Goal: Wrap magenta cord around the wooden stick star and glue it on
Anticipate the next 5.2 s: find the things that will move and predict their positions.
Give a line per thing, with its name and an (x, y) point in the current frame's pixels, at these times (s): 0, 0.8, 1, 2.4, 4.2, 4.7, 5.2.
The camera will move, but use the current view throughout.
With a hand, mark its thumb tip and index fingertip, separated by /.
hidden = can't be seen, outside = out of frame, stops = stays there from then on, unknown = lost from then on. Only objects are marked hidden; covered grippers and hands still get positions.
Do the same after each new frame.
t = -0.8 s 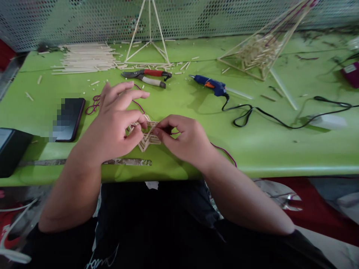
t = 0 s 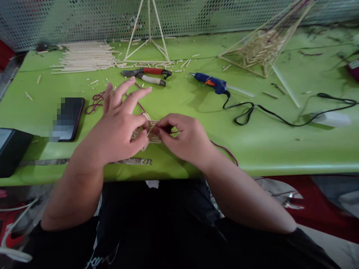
magenta cord: (222, 147) (222, 148) (222, 148) (156, 128) (121, 90) (126, 84) (160, 103)
left hand: (141, 131)/(138, 136) (142, 129)/(138, 135) (143, 126)/(141, 132) (146, 127)/(148, 125) (150, 120)/(157, 122) (148, 123)/(159, 121) (154, 124)/(161, 123)
right hand: (155, 130)/(154, 134) (155, 131)/(156, 135) (154, 131)/(156, 134) (150, 131)/(153, 133) (110, 78)/(96, 78) (139, 72)/(114, 81) (176, 107)/(167, 98)

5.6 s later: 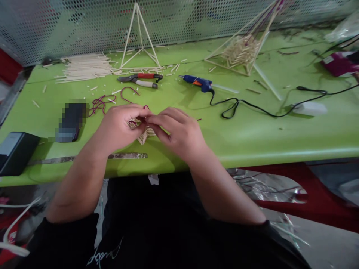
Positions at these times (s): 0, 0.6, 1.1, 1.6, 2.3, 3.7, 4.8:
magenta cord: (147, 109) (148, 109) (148, 108) (150, 117) (149, 117) (150, 118) (151, 121)
right hand: (151, 124)/(144, 123) (155, 121)/(148, 122) (153, 123)/(145, 121) (154, 119)/(152, 121) (153, 121)/(149, 123) (150, 120)/(150, 121) (137, 129)/(152, 127)

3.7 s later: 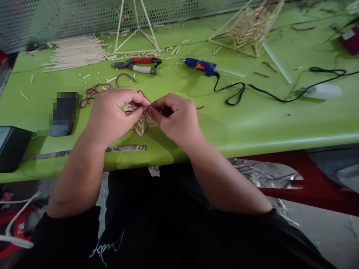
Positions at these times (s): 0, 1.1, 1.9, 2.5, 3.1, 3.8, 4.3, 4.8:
magenta cord: (148, 107) (148, 110) (151, 112) (149, 113) (151, 114) stops
right hand: (147, 110)/(148, 111) (133, 119)/(150, 117) (156, 118)/(155, 118) (149, 118)/(148, 118) (138, 124)/(152, 120) (155, 120)/(152, 121) (158, 116)/(158, 120) (159, 122)/(159, 122)

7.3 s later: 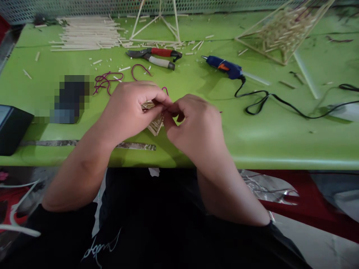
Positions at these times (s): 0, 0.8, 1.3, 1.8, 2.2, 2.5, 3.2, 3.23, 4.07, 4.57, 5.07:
wooden stick star: (155, 120) (153, 119) (152, 118) (152, 117) (152, 115) (151, 115) (150, 116) (150, 116) (149, 117) stops
magenta cord: (169, 107) (164, 98) (164, 94) (162, 96) (158, 95) (157, 93) (156, 89) (156, 89) (148, 90) hidden (136, 163)
left hand: (159, 107)/(172, 107) (165, 86)/(166, 90) (162, 82)/(171, 78) (173, 84)/(164, 75) (168, 76)/(156, 71) (163, 77)/(158, 71) (168, 64)/(157, 44) (168, 63)/(157, 44) (140, 44)/(135, 25) unknown
right hand: (166, 115)/(169, 119) (163, 117)/(167, 116) (166, 117)/(167, 118) (164, 117)/(167, 118) (170, 120)/(166, 116) (163, 116)/(164, 115) (167, 113)/(162, 115) (167, 112)/(162, 115) (166, 112)/(162, 117) stops

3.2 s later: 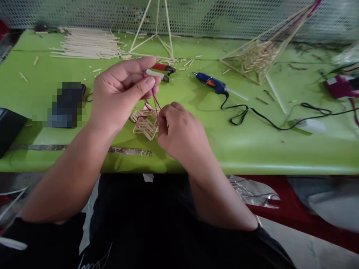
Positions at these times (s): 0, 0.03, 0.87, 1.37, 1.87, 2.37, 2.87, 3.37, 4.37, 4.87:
magenta cord: (155, 100) (155, 100) (147, 99) hidden (131, 168) (128, 149) (134, 144) (126, 130) (140, 96) (140, 134)
left hand: (167, 80)/(158, 63) (167, 79)/(157, 62) (143, 62)/(139, 45) unknown
right hand: (163, 121)/(158, 122) (163, 120)/(158, 123) (163, 120)/(158, 124) (159, 121)/(156, 125) (159, 119)/(157, 125) (159, 120)/(157, 126) (160, 120)/(159, 126) (161, 125)/(157, 128) (159, 126)/(153, 127) (157, 119)/(156, 126)

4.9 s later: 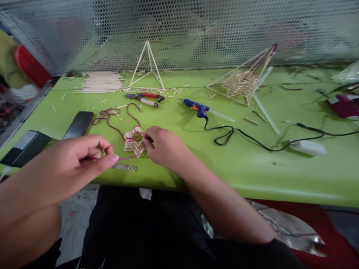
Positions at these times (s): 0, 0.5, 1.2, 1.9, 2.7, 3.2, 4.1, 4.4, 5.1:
wooden stick star: (135, 143) (138, 142) (143, 140) stops
magenta cord: (127, 153) (128, 180) (132, 175) (136, 172) (136, 174) (136, 173) (135, 174) (135, 173) (133, 179)
right hand: (146, 140)/(146, 145) (154, 131)/(149, 135) (155, 139)/(153, 140) (148, 143)/(146, 144) (146, 143)/(145, 146) (147, 143)/(145, 146) (147, 142)/(145, 147) (146, 142)/(145, 144) (196, 108)/(202, 111)

